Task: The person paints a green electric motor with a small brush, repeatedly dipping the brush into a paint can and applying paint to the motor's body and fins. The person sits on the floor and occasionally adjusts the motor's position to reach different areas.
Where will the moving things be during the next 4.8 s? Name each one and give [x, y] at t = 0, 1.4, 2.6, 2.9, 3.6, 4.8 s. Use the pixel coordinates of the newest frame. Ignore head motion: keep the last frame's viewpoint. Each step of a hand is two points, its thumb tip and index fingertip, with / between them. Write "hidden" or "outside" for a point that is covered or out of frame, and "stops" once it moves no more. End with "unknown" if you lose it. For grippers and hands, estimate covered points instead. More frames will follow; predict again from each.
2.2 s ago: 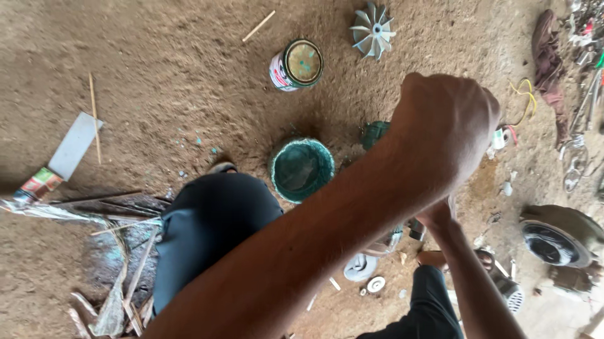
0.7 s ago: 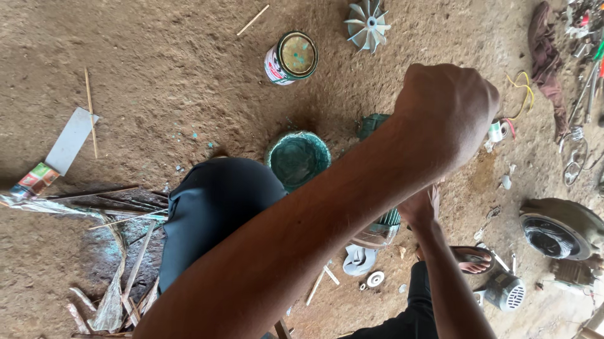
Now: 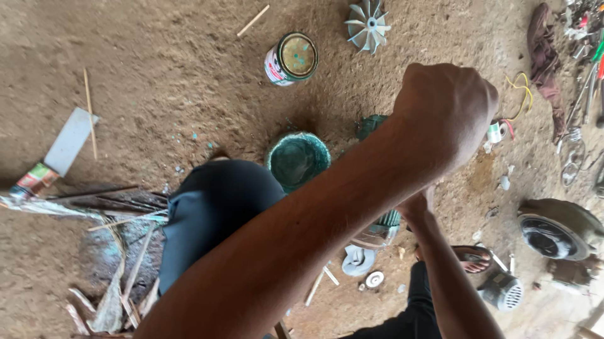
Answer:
red-handled paintbrush: hidden [409, 196] [343, 212] [367, 210] hidden hidden
left hand: [449, 131]/[446, 116] [442, 125]/[435, 120] [424, 125]/[419, 118] [434, 122]/[431, 115] [465, 126]/[461, 110] [489, 122]/[473, 90]
right hand: [380, 173]/[396, 174] [405, 182]/[405, 191] [355, 234]/[351, 223] [373, 225]/[373, 214] [372, 187]/[375, 205] [383, 172]/[386, 189]

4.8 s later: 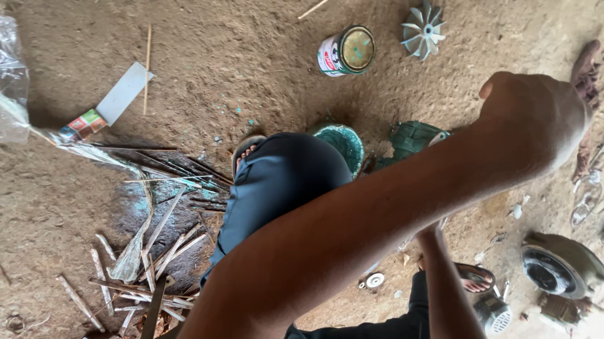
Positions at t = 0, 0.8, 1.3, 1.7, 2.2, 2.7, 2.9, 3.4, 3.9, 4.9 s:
left hand: [552, 150]/[540, 115] [549, 138]/[544, 110] [558, 136]/[548, 112] [568, 138]/[553, 113] [561, 136]/[549, 113] [550, 130]/[536, 111] [537, 135]/[545, 122] [513, 145]/[517, 129] [498, 139]/[501, 129] [526, 135]/[514, 128]
right hand: [413, 179]/[412, 196] [376, 223]/[374, 239] [404, 177]/[405, 192] [405, 158]/[407, 173] [380, 223]/[382, 235] [390, 211]/[397, 217] [389, 212]/[390, 226] [395, 208]/[388, 223] [401, 214]/[399, 208] [415, 192]/[415, 208]

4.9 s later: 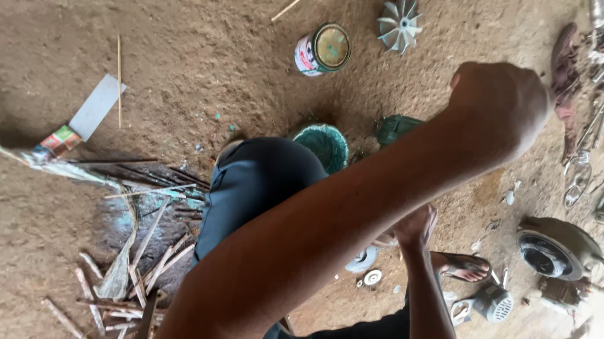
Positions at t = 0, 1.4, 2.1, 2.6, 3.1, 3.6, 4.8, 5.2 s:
red-handled paintbrush: hidden [453, 192] hidden hidden hidden hidden [420, 191] [449, 193]
left hand: [501, 121]/[488, 115] [508, 144]/[491, 119] [492, 138]/[488, 118] [499, 139]/[485, 121] [515, 114]/[502, 90] [528, 123]/[505, 109] [477, 135]/[484, 110] [489, 128]/[490, 111]
right hand: [402, 187]/[403, 202] [455, 190]/[453, 185] [433, 194]/[425, 198] [394, 185]/[394, 200] [444, 188]/[437, 198] [420, 172]/[428, 185] [438, 192]/[429, 189] [443, 179]/[437, 194]

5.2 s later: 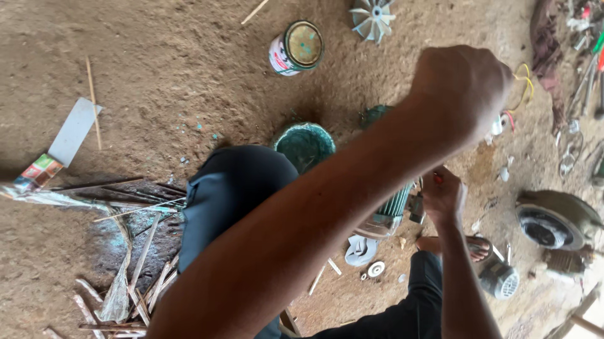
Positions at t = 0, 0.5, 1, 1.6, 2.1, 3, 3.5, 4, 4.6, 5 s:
red-handled paintbrush: [438, 178] [410, 160] [382, 142] hidden hidden [368, 135] [375, 125] [375, 133] [387, 130] [373, 135]
left hand: [464, 111]/[463, 94] [502, 95]/[483, 80] [509, 86]/[502, 62] [517, 87]/[507, 59] [505, 102]/[493, 70] [501, 88]/[493, 63] [504, 89]/[493, 63] [499, 85]/[488, 62] [502, 55]/[482, 46] [497, 99]/[490, 70]
right hand: [430, 165]/[426, 180] [390, 149]/[403, 160] [380, 134]/[394, 141] [372, 130]/[382, 134] [371, 132]/[381, 133] [376, 135]/[373, 129] [392, 127]/[393, 119] [399, 132]/[402, 127] [398, 122]/[404, 118] [365, 124]/[373, 119]

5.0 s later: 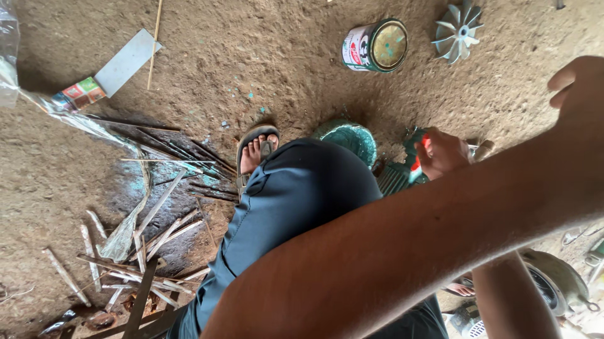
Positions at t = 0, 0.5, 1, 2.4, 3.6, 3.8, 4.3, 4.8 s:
red-handled paintbrush: [419, 158] [413, 149] [431, 154] [431, 215] [412, 230] [435, 232] [443, 220] [443, 225]
left hand: [581, 173]/[583, 140] [587, 139]/[586, 113] outside [581, 118]/outside [550, 138]/[567, 123] [540, 135]/[572, 113] [542, 142]/[558, 125] [540, 137]/[558, 125]
right hand: [416, 144]/[425, 142] [404, 148]/[411, 141] [428, 148]/[436, 148] [445, 222]/[443, 222] [427, 244]/[426, 241] [448, 246]/[450, 242] [463, 235]/[465, 233] [460, 242]/[464, 240]

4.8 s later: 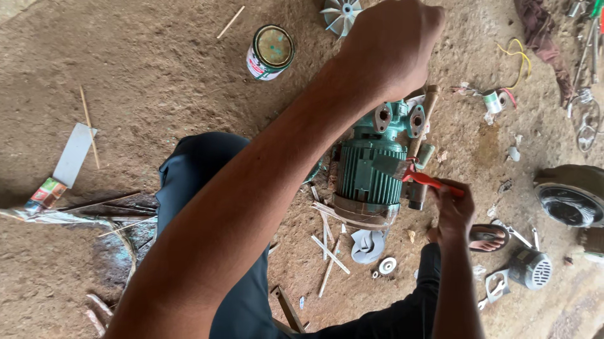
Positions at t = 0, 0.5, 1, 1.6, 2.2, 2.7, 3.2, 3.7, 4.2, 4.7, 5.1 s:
red-handled paintbrush: [416, 177] [408, 182] [422, 190] [430, 200] [416, 212] [389, 205] [390, 204] [397, 210] [398, 213] [400, 214] [423, 209]
left hand: [404, 56]/[412, 39] [408, 62]/[415, 42] [401, 60]/[405, 47] [402, 63]/[406, 52] [382, 76]/[388, 62] [383, 75]/[388, 61] [383, 80]/[391, 61] [379, 76]/[386, 64] [380, 80]/[385, 70] [387, 79]/[394, 65] [389, 79]/[396, 65]
right hand: [438, 186]/[442, 182] [434, 191]/[436, 187] [452, 200]/[452, 196] [465, 211]/[463, 206] [443, 222]/[444, 217] [401, 211]/[398, 206] [400, 210]/[397, 206] [415, 218]/[417, 215] [416, 222]/[419, 220] [424, 224]/[428, 221] [442, 223]/[453, 219]

